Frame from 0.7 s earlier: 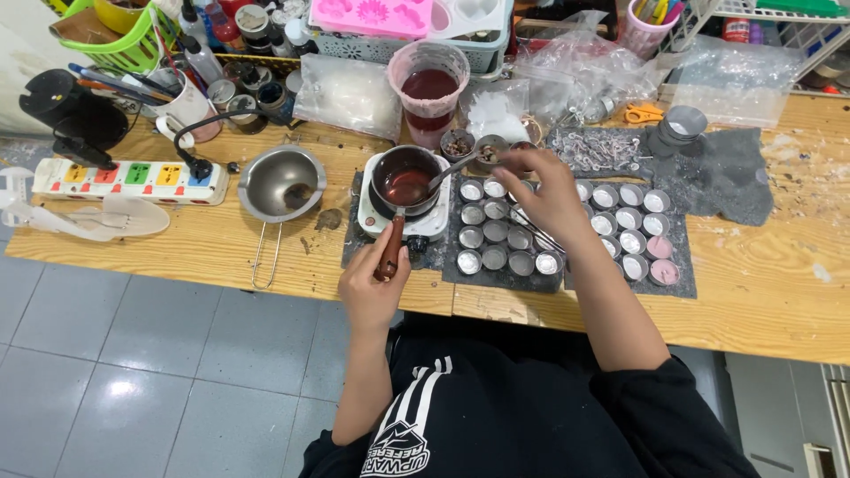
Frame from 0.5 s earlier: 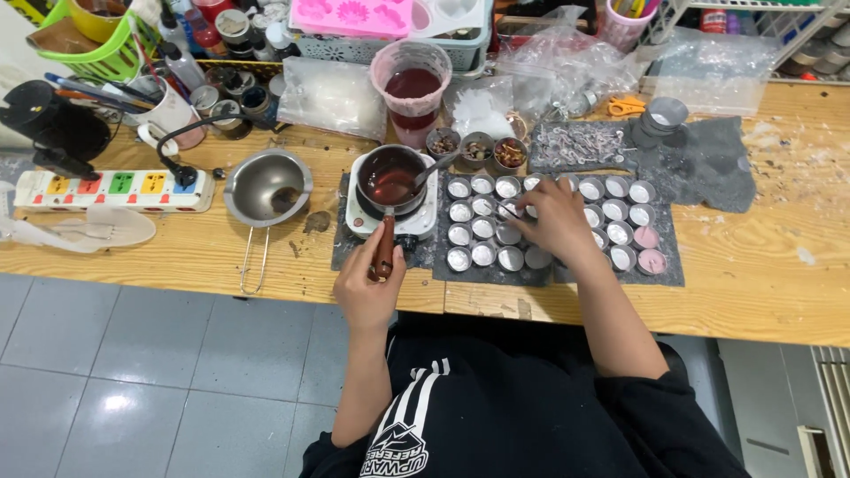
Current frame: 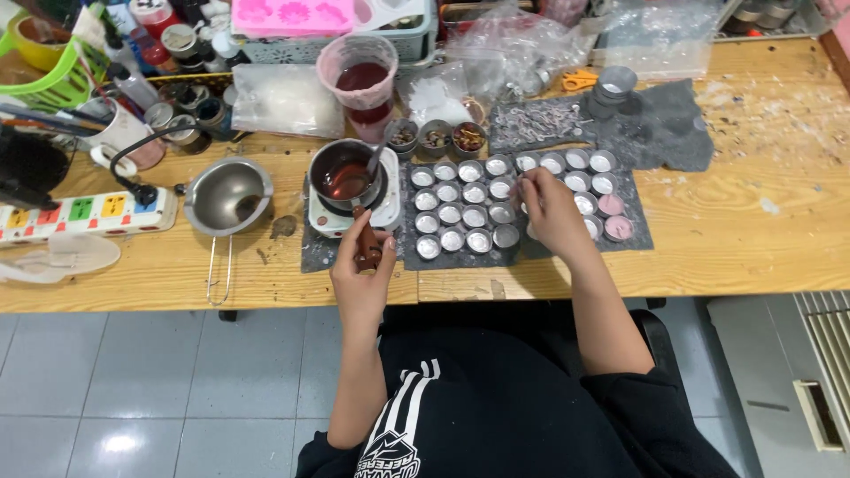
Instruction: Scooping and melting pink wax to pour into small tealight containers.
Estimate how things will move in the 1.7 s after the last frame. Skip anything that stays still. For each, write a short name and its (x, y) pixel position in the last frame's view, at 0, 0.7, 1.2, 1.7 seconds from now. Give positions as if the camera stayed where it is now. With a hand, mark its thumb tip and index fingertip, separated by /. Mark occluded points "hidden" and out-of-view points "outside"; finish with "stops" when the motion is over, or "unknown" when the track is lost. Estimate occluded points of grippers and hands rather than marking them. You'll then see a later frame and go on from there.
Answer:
metal tweezers: (522, 186) (685, 190) (680, 202) (681, 204)
metal spoon: (375, 162) (364, 141) (371, 138) (375, 140)
left hand: (393, 242)/(372, 212) (435, 223)/(414, 191) (423, 227)/(402, 201) (401, 233)/(380, 209)
right hand: (524, 180)/(524, 179) (671, 187)/(676, 179) (667, 194)/(695, 183) (673, 194)/(693, 181)

